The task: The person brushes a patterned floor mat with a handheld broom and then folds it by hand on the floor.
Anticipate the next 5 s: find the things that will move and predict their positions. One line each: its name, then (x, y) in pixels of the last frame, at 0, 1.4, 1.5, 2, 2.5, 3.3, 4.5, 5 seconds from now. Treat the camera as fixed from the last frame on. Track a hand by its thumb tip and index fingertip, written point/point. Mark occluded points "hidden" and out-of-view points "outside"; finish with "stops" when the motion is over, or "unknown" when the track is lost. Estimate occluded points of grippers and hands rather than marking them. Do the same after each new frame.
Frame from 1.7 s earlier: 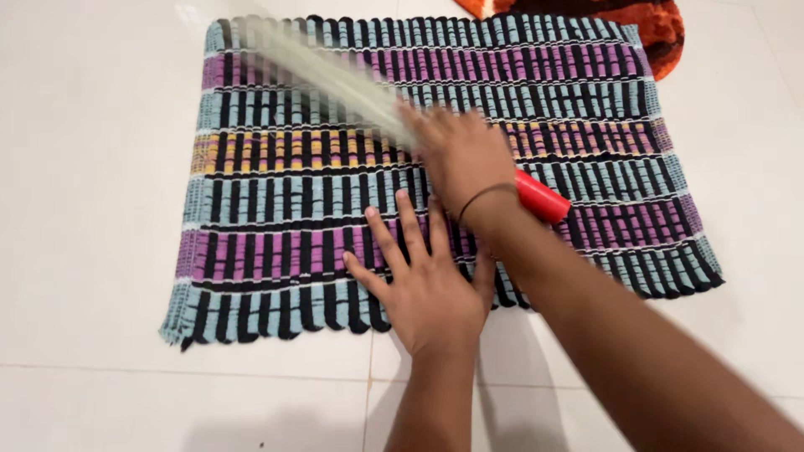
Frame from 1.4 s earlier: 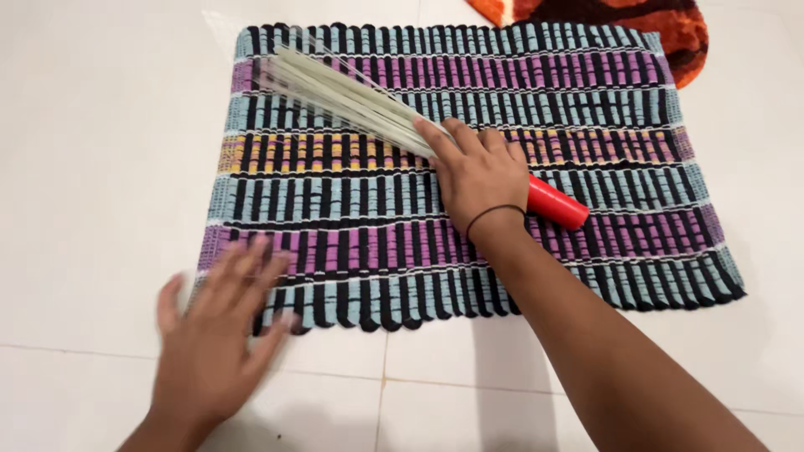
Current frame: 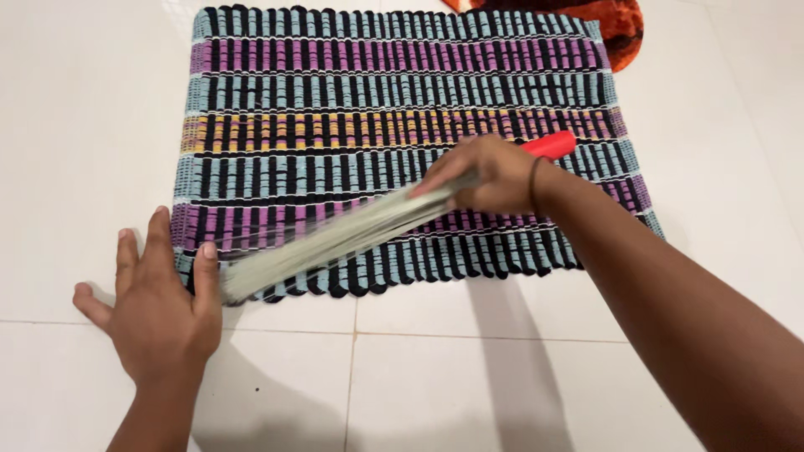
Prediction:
hand broom with red handle: (408, 208) (414, 253) (422, 242) (440, 256) (466, 216) (740, 302) stops
striped woven floor mat: (408, 141) (408, 141) (408, 141) (408, 141) (408, 141) (408, 141) (487, 74) (493, 94)
left hand: (207, 248)/(158, 215) (193, 242)/(188, 219) (194, 242)/(187, 219) (198, 240)/(187, 220) (207, 242)/(185, 226) (417, 258)/(418, 193) (346, 0)/(367, 7) (488, 17)/(456, 3)
right hand: (449, 199)/(409, 190) (450, 256)/(404, 244) (458, 247)/(418, 231) (483, 260)/(441, 254) (499, 234)/(465, 217) (525, 246)/(493, 200) outside outside

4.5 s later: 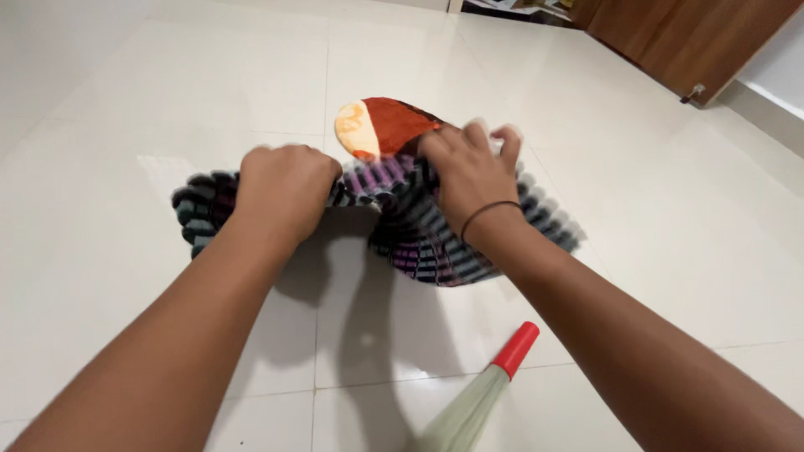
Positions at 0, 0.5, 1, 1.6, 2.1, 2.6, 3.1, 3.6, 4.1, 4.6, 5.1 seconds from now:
striped woven floor mat: (396, 220) (399, 233) (419, 235) (408, 248) (395, 266) (366, 229) (394, 239) (401, 241) (404, 262) (393, 247) (383, 239)
left hand: (303, 168)/(318, 171) (397, 184)/(379, 172) (405, 85)/(400, 124) (367, 98)/(347, 132) (365, 96)/(391, 121) (308, 119)/(339, 143) (321, 83)/(344, 118) (334, 83)/(347, 134) (384, 123)/(383, 168) (402, 115)/(408, 159) (372, 105)/(379, 155)
right hand: (472, 165)/(437, 145) (477, 148)/(455, 132) (407, 263)/(421, 229) (388, 255)/(402, 230) (378, 128)/(380, 81) (395, 173)/(399, 146) (440, 297)/(442, 279) (386, 327)/(390, 306) (405, 208)/(410, 169) (433, 156)/(434, 123) (448, 239)/(454, 220)

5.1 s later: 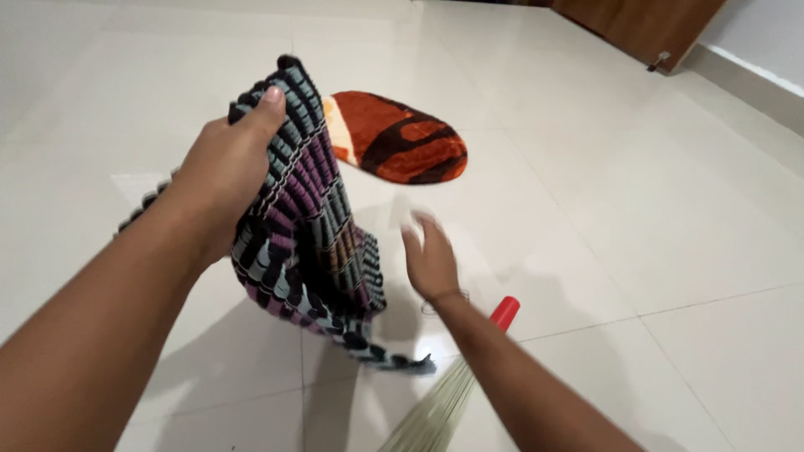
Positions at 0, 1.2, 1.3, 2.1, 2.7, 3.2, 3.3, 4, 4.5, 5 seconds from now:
striped woven floor mat: (308, 239) (336, 309) (321, 310) (352, 267) (312, 205) (351, 254) (331, 291) (344, 289) (349, 293) (348, 297)
left hand: (278, 96)/(302, 151) (359, 147)/(345, 200) (368, 188)/(339, 205) (268, 151)/(294, 144) (246, 143)/(273, 117) (307, 165)/(253, 140) (307, 175)/(276, 156) (338, 170)/(319, 170) (358, 166)/(337, 169) (368, 166)/(352, 171)
right hand: (397, 233)/(404, 214) (403, 293)/(409, 272) (402, 253)/(408, 214) (397, 188)/(400, 154) (330, 275)/(318, 239) (317, 272)/(312, 269) (338, 219)/(329, 214) (399, 229)/(408, 206) (385, 289)/(385, 273) (384, 211)/(380, 182)

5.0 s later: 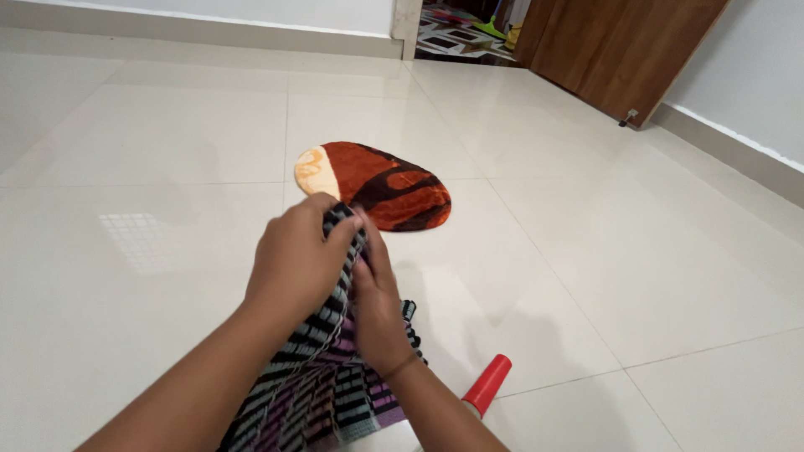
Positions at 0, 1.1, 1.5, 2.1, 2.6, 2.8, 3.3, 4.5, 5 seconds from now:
striped woven floor mat: (329, 352) (330, 356) (330, 367) (357, 376) (337, 347) (350, 314) (365, 295) (318, 380) (310, 376)
left hand: (352, 221)/(336, 223) (352, 203)/(340, 212) (361, 220)/(346, 226) (393, 227)/(375, 233) (348, 217)/(337, 211) (327, 231)/(319, 224) (331, 195)/(322, 194) (322, 273)/(336, 277) (328, 277)/(350, 278)
right hand: (368, 262)/(366, 230) (386, 234)/(380, 199) (371, 336)/(373, 319) (370, 313)/(368, 303) (378, 240)/(367, 194) (371, 354)/(375, 328) (348, 337)/(361, 303) (376, 237)/(344, 266) (385, 215)/(334, 205)

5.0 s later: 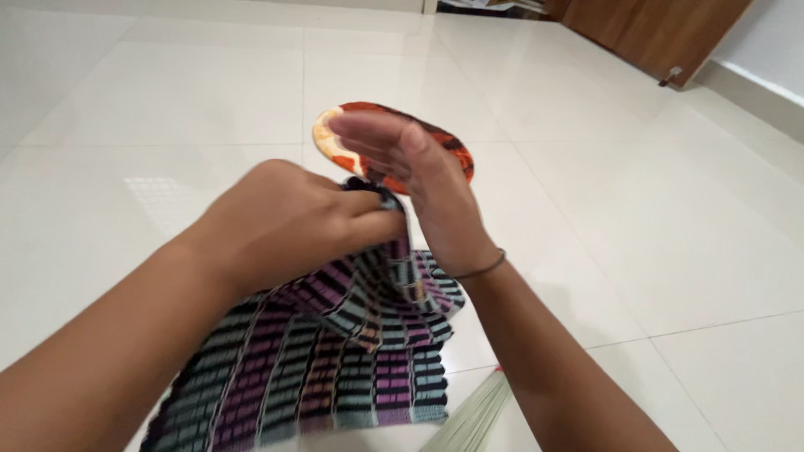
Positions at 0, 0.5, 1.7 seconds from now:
striped woven floor mat: (339, 326) (338, 317) (322, 253)
left hand: (357, 226)/(379, 228) (342, 224)/(372, 224) (351, 318)/(346, 301)
right hand: (417, 160)/(361, 153) (420, 239)/(393, 177) (434, 266)/(432, 257)

